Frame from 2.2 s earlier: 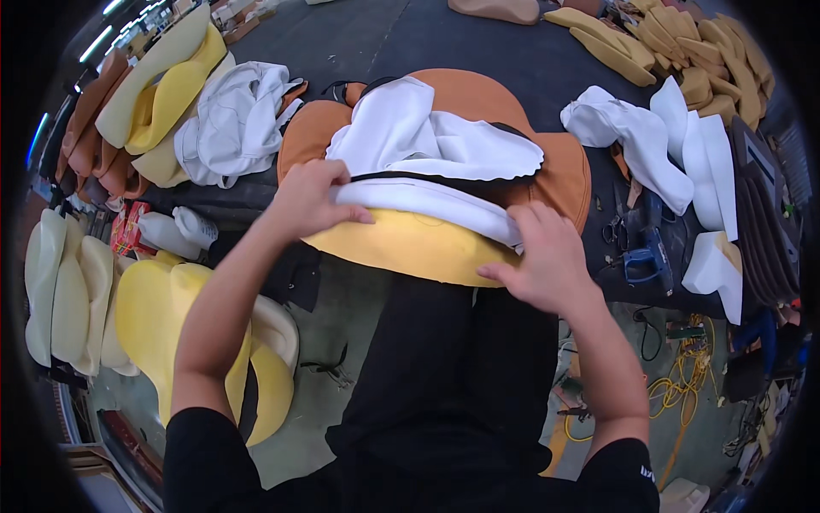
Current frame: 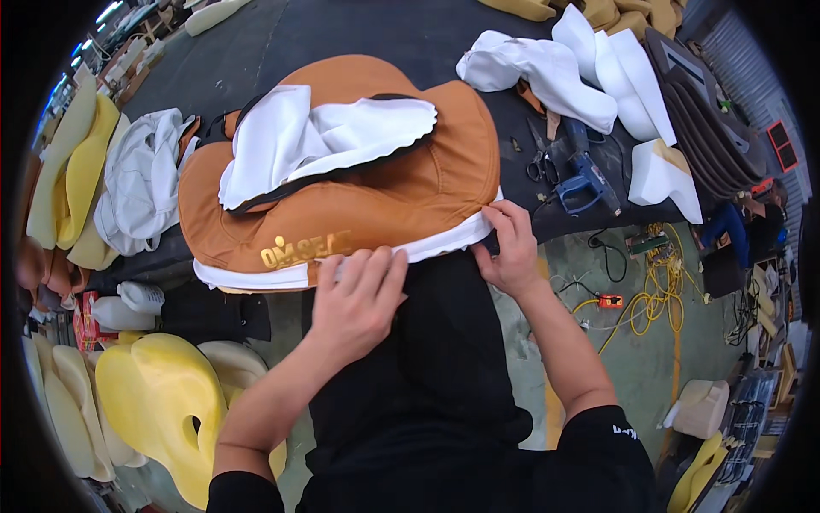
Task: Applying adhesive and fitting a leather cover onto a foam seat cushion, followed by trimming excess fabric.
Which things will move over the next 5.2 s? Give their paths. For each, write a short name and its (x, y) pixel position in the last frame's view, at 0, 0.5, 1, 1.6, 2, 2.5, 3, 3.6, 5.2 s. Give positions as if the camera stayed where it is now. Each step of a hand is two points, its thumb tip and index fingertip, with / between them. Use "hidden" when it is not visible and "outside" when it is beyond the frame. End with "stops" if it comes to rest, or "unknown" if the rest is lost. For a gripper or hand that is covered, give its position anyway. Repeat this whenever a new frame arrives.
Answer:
foam seat cushion with tan leather cover: (343, 180) (322, 148) (178, 147) (135, 187) (140, 160) (257, 179) (362, 194) (365, 220) (343, 172)
left hand: (393, 294)/(395, 256) (335, 234)/(323, 208) (196, 228)/(181, 212) (164, 238)/(137, 237) (150, 239)/(130, 245) (370, 256)/(361, 256) (226, 383)/(225, 365) (113, 482)/(112, 462) unknown
right hand: (482, 239)/(486, 208) (400, 164)/(396, 136) (240, 152)/(218, 115) (193, 195)/(184, 162) (201, 169)/(192, 162) (410, 152)/(384, 161) (478, 215)/(488, 211) (439, 236)/(448, 225) (352, 183)/(354, 183)

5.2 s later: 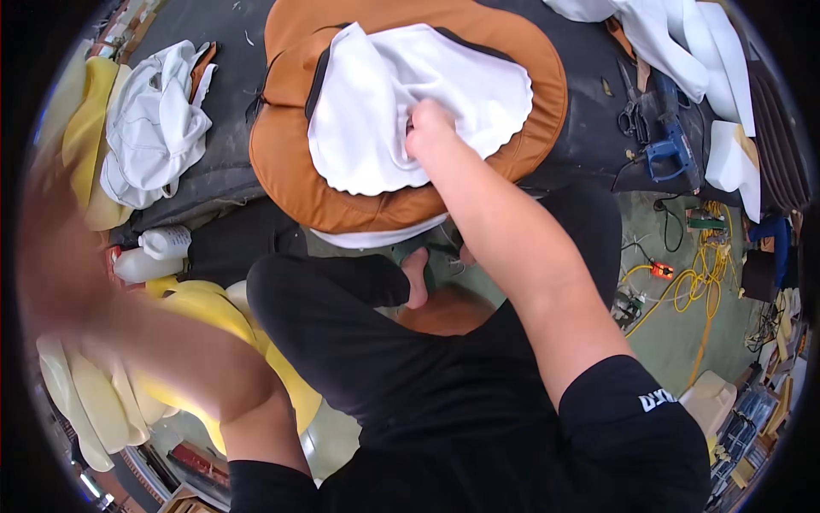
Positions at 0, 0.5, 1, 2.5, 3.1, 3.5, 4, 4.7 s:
foam seat cushion with tan leather cover: (404, 103) (420, 93) (410, 66) (385, 53) (517, 142) (476, 105) (472, 92) (439, 80)
right hand: (410, 110)/(412, 109) (473, 138)/(454, 121) (534, 200)/(509, 187) (484, 218)/(464, 170) (458, 148)/(443, 74) (487, 145)/(473, 106) (476, 182)/(483, 182) (521, 145)/(529, 101)

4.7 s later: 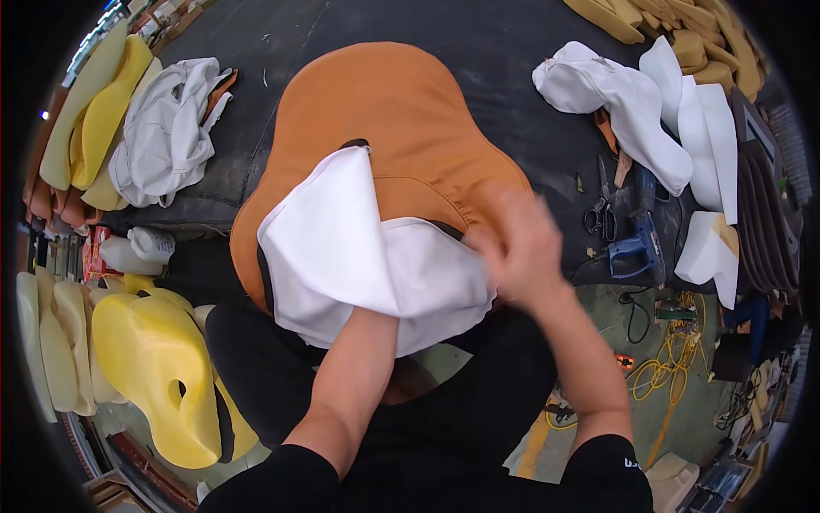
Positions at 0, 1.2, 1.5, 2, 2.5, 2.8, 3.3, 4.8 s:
foam seat cushion with tan leather cover: (384, 190) (398, 190) (385, 197) (392, 204) (400, 166) (394, 172) (418, 159) (500, 106)
left hand: (417, 251)/(423, 246) (421, 290)/(417, 282) (398, 338)/(402, 316) (299, 295)/(326, 305) (335, 270)/(345, 271) (342, 268)/(339, 270) (347, 263)/(350, 258) (418, 181)/(417, 184)
right hand: (472, 244)/(489, 203) (544, 184)/(534, 177) (548, 197)/(542, 201) (557, 189)/(550, 197) (418, 287)/(405, 258) (493, 130)/(502, 123) (428, 262)/(425, 267) (538, 202)/(542, 217)

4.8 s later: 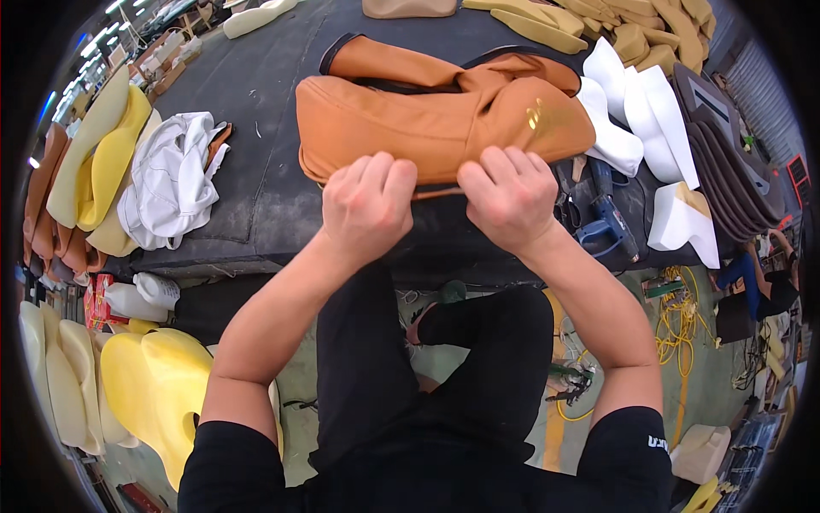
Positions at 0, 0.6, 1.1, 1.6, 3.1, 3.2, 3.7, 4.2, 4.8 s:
foam seat cushion with tan leather cover: (442, 122) (445, 130) (472, 83) (482, 88) (417, 245) (420, 248) (419, 225) (402, 218) (382, 176)
left hand: (398, 181)/(398, 180) (371, 208)/(335, 169) (466, 134)/(445, 124) (396, 96)/(406, 108) (346, 310)/(288, 234) (341, 304)/(292, 259) (306, 242)/(283, 215) (407, 354)/(317, 300) (370, 256)/(299, 214)
right hand: (482, 181)/(484, 186) (520, 197)/(532, 204) (499, 145)/(514, 105) (535, 149)/(549, 110) (343, 382)/(331, 371) (365, 393)/(354, 378) (541, 237)/(526, 238) (530, 204)/(518, 228) (532, 175)/(516, 179)

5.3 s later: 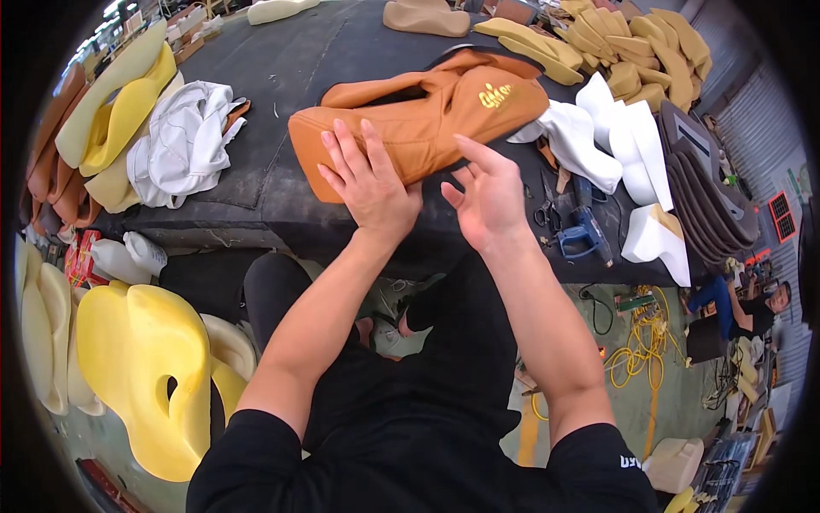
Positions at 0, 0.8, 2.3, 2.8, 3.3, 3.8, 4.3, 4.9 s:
foam seat cushion with tan leather cover: (420, 122) (419, 76) (430, 76) (420, 76) (441, 93) (497, 121) (509, 99) (510, 125)
left hand: (413, 171)/(365, 119) (388, 134)/(337, 90) (394, 110)/(373, 49) (378, 121)/(373, 64) (355, 166)/(356, 182) (432, 151)/(454, 161) (460, 123)/(476, 118) (451, 159)/(466, 141)
right hand: (462, 139)/(457, 137) (392, 115)/(403, 97) (429, 73)/(428, 61) (391, 94)/(400, 76) (493, 112)/(498, 89) (599, 141)/(588, 123) (552, 111)/(551, 97) (534, 236)/(540, 224)

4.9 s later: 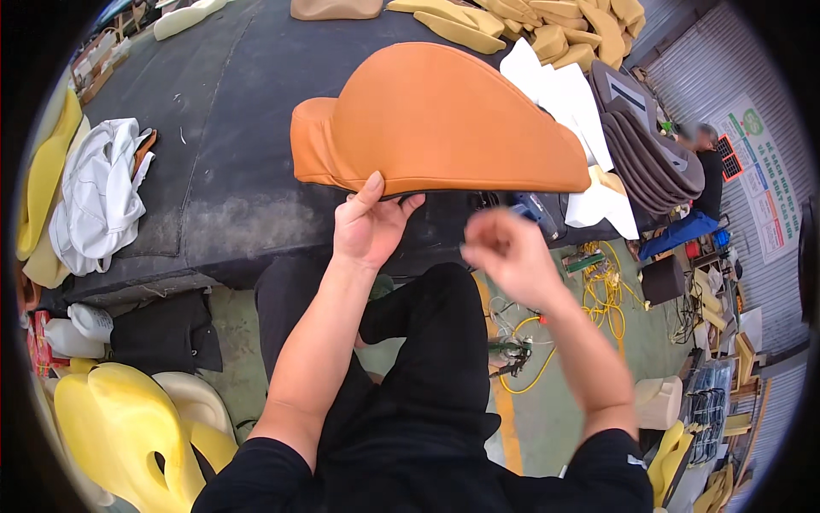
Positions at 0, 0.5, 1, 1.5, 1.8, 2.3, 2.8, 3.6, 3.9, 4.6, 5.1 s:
foam seat cushion with tan leather cover: (436, 126) (443, 150) (439, 158) (412, 162) (413, 144) (427, 155) (448, 160) (424, 156) (415, 166) (401, 204) (397, 207)
left hand: (370, 178)/(385, 152) (386, 173)/(400, 151) (385, 175)/(397, 151) (388, 182)/(405, 163) (375, 171)/(414, 164) (364, 155)/(376, 150) (386, 154)/(397, 148) (349, 164)/(365, 160) (321, 171)/(351, 168) (305, 222)/(324, 214) (311, 239)/(327, 230)
right hand: (478, 254)/(482, 240) (454, 364)/(439, 341) (438, 319)/(434, 291) (475, 287)/(462, 254) (464, 230)/(442, 174) (478, 252)/(459, 175) (460, 370)/(460, 352) (450, 284)/(446, 252) (457, 268)/(442, 242) (416, 350)/(407, 330) (427, 341)/(425, 332)

